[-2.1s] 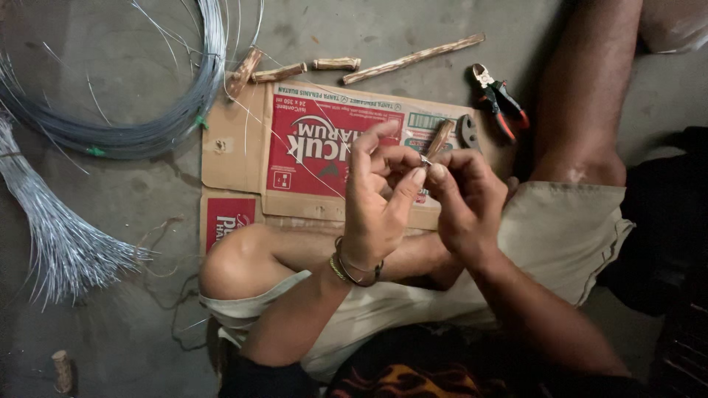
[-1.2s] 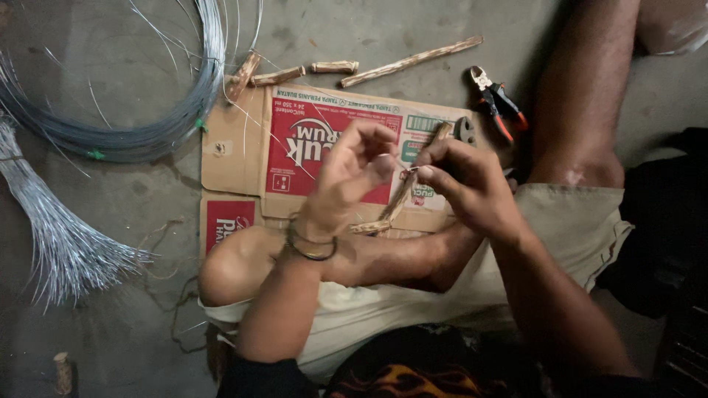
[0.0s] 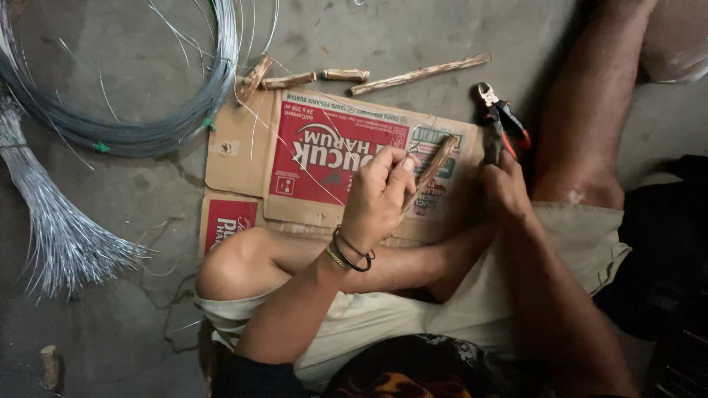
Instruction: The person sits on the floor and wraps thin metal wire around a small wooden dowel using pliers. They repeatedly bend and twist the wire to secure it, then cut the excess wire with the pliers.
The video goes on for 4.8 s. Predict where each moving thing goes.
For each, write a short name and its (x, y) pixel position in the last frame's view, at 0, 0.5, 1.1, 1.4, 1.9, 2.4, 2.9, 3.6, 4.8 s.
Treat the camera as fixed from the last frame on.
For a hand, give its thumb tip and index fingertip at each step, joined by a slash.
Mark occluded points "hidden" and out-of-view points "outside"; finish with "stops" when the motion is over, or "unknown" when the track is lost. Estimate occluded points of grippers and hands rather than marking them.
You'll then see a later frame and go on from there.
thin twisted metal wire piece: (410, 160) (423, 161) (430, 169) (431, 173) (435, 181) (436, 187) (437, 190) (433, 179) (427, 184)
grey metal pliers: (490, 150) (439, 169) (441, 174) (441, 175) (449, 184) (452, 192) (453, 196) (463, 167) hidden
left hand: (408, 162)/(413, 166) (417, 170)/(424, 176) (425, 181)/(432, 185) (426, 183)/(432, 188) (431, 191)/(438, 199) (432, 202)/(430, 212) (433, 209)/(429, 218) (428, 189)/(428, 184) (421, 185)/(427, 201)
right hand: (484, 167)/(483, 168) (443, 181)/(451, 153) (448, 180)/(450, 155) (455, 184)/(451, 153) (457, 187)/(452, 170) (448, 190)/(451, 184) (441, 197)/(450, 188) (459, 178)/(463, 152) (435, 193)/(449, 169)

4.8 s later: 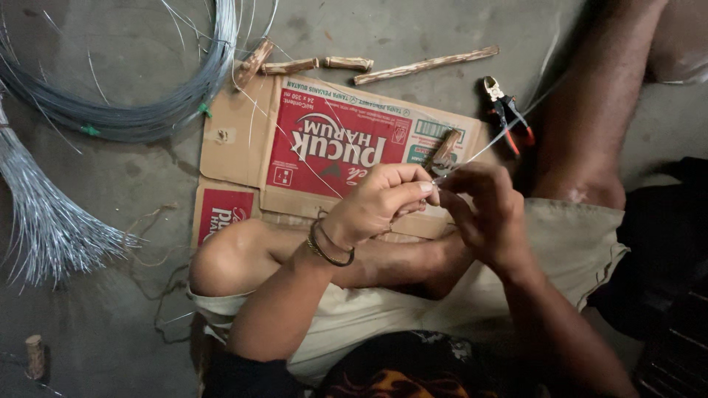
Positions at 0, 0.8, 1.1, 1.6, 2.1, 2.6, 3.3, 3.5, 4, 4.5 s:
thin twisted metal wire piece: (436, 184) (443, 175) (443, 181) (430, 187) (427, 200) (441, 186) (442, 181) (445, 174) (441, 171) (423, 165)
left hand: (430, 184)/(435, 202) (433, 170)/(434, 176) (434, 180)/(438, 188) (423, 191)/(420, 198) (412, 175)/(422, 164) (436, 195)/(406, 148) (430, 185)/(429, 154) (429, 187)/(443, 168) (425, 183)/(445, 171) (411, 163)/(419, 171)
right hand: (443, 193)/(459, 169) (454, 197)/(457, 176) (446, 189)/(444, 182) (444, 205)/(439, 180) (442, 212)/(436, 199) (451, 196)/(450, 182) (448, 190)/(447, 183) (456, 188)/(449, 179) (449, 183)/(444, 188) (467, 179)/(473, 155)

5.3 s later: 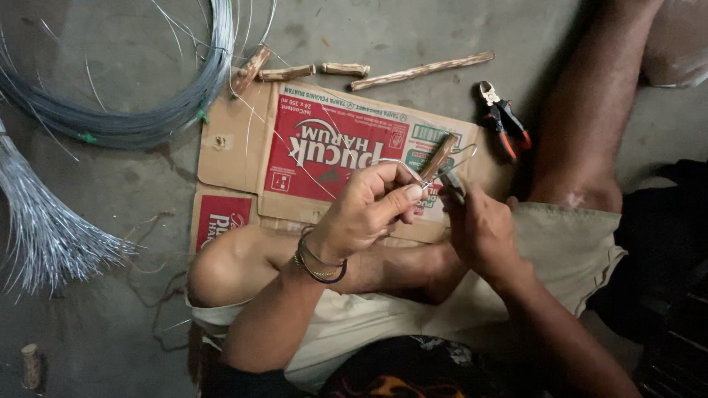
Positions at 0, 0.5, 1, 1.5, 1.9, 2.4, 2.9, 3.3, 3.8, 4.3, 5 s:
thin twisted metal wire piece: (427, 184) (427, 185) (442, 181) (439, 185) (442, 189) (431, 190) (424, 184) (426, 183) (450, 210) (456, 224) (445, 210)
grey metal pliers: (456, 185) (447, 195) (459, 192) (457, 195) (458, 197) (446, 199) (439, 199) (441, 199) (461, 216) (463, 225) (456, 217)
left hand: (416, 190)/(420, 197) (424, 193)/(423, 198) (427, 196)/(421, 176) (425, 204)/(433, 208) (428, 205)/(443, 199) (429, 203)/(424, 210) (422, 194)/(415, 195) (421, 194)/(414, 195) (433, 217)/(446, 226) (437, 225)/(438, 228) (438, 220)/(438, 223)
right hand: (446, 199)/(454, 185) (453, 202)/(453, 183) (454, 197)/(457, 186) (462, 199)/(459, 177) (458, 193)/(458, 179) (455, 205)/(452, 180) (448, 211)/(445, 194) (450, 210)/(448, 198) (448, 213)/(459, 188) (452, 218)/(461, 193) (464, 218)/(461, 203)

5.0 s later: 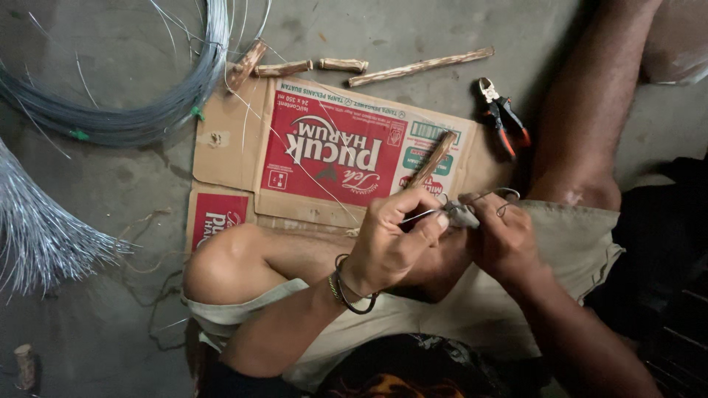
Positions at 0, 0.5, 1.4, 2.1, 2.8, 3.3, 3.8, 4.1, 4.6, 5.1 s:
thin twisted metal wire piece: (449, 208) (452, 200) (460, 206) (457, 187) (454, 185) (451, 179) (449, 189) (449, 193) (454, 204) (456, 181)
grey metal pliers: (465, 218) (469, 210) (497, 153) (574, 135) (467, 212) (460, 199) (461, 205) (462, 207) (468, 216) (468, 198)
left hand: (443, 218)/(443, 222) (435, 207)/(439, 217) (449, 211)/(458, 203) (480, 228)/(442, 183) (461, 208)/(437, 173) (464, 219)/(440, 176) (436, 200)/(439, 194) (438, 201)/(447, 213) (436, 211)/(444, 222) (466, 220)/(438, 177)
right hand: (468, 215)/(465, 201) (474, 213)/(465, 182) (471, 179)/(469, 167) (504, 154)/(524, 149) (465, 240)/(465, 211) (458, 219)/(465, 210) (460, 216)/(468, 203) (460, 212)/(468, 202) (462, 215)/(465, 206) (469, 210)/(477, 205)

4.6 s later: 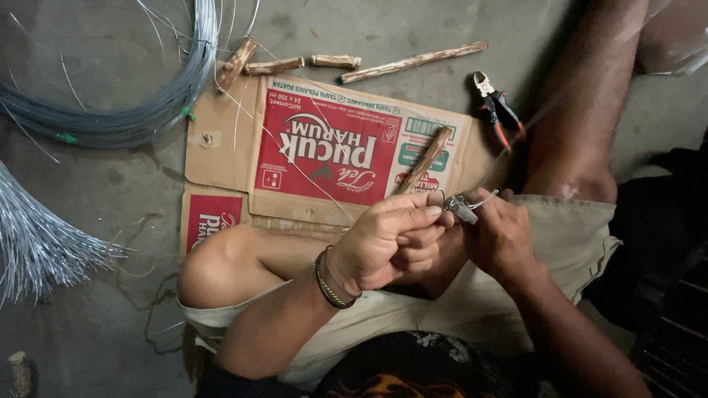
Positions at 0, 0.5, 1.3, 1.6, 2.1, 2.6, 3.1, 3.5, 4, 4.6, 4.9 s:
thin twisted metal wire piece: (451, 202) (453, 179) (457, 180) (455, 182) (451, 180) (451, 178) (455, 183) (459, 190) (461, 196) (449, 184) (450, 193)
grey metal pliers: (466, 213) (466, 195) (470, 195) (469, 198) (464, 197) (463, 195) (468, 197) (472, 203) (473, 209) (465, 198) (466, 206)
left hand: (432, 209)/(441, 221) (464, 219)/(434, 176) (437, 209)/(439, 179) (434, 202)/(445, 194) (425, 194)/(443, 194) (431, 197)/(437, 182) (439, 203)/(445, 190) (434, 207)/(447, 201) (433, 208)/(450, 212) (439, 203)/(437, 183) (433, 208)/(441, 201)
right hand: (460, 213)/(462, 204) (467, 207)/(474, 202) (465, 206)/(472, 203) (467, 207)/(470, 198) (458, 205)/(459, 181) (459, 205)/(462, 178) (462, 204)/(470, 201) (465, 209)/(467, 194) (463, 211)/(468, 196) (477, 205)/(470, 191) (467, 208)/(464, 194)

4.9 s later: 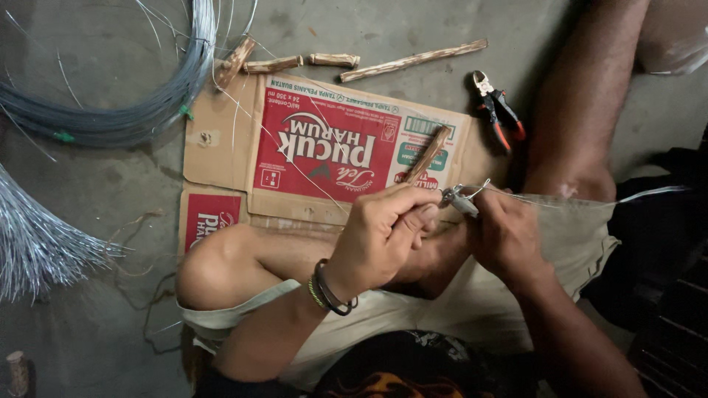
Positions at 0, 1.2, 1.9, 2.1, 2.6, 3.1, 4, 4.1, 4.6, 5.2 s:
thin twisted metal wire piece: (449, 193) (441, 191) (447, 199) (447, 204) (440, 189) (439, 186) (440, 187) (440, 190) (448, 196) (447, 175)
grey metal pliers: (465, 206) (457, 204) (462, 212) (463, 215) (457, 199) (453, 200) (456, 200) (456, 203) (464, 208) (461, 190)
left hand: (432, 209)/(440, 201) (428, 203)/(429, 201) (421, 201)/(433, 215) (423, 207)/(435, 221) (451, 228)/(438, 193) (429, 204)/(427, 191) (428, 207)/(431, 201) (425, 208)/(433, 209) (425, 210)/(438, 219) (432, 202)/(430, 183)
right hand: (465, 208)/(462, 194) (462, 213)/(464, 207) (461, 217)/(462, 204) (464, 217)/(462, 203) (465, 209)/(466, 198) (451, 208)/(449, 187) (458, 208)/(464, 202) (459, 211)/(459, 204) (458, 212)/(459, 198) (456, 199)/(466, 202)

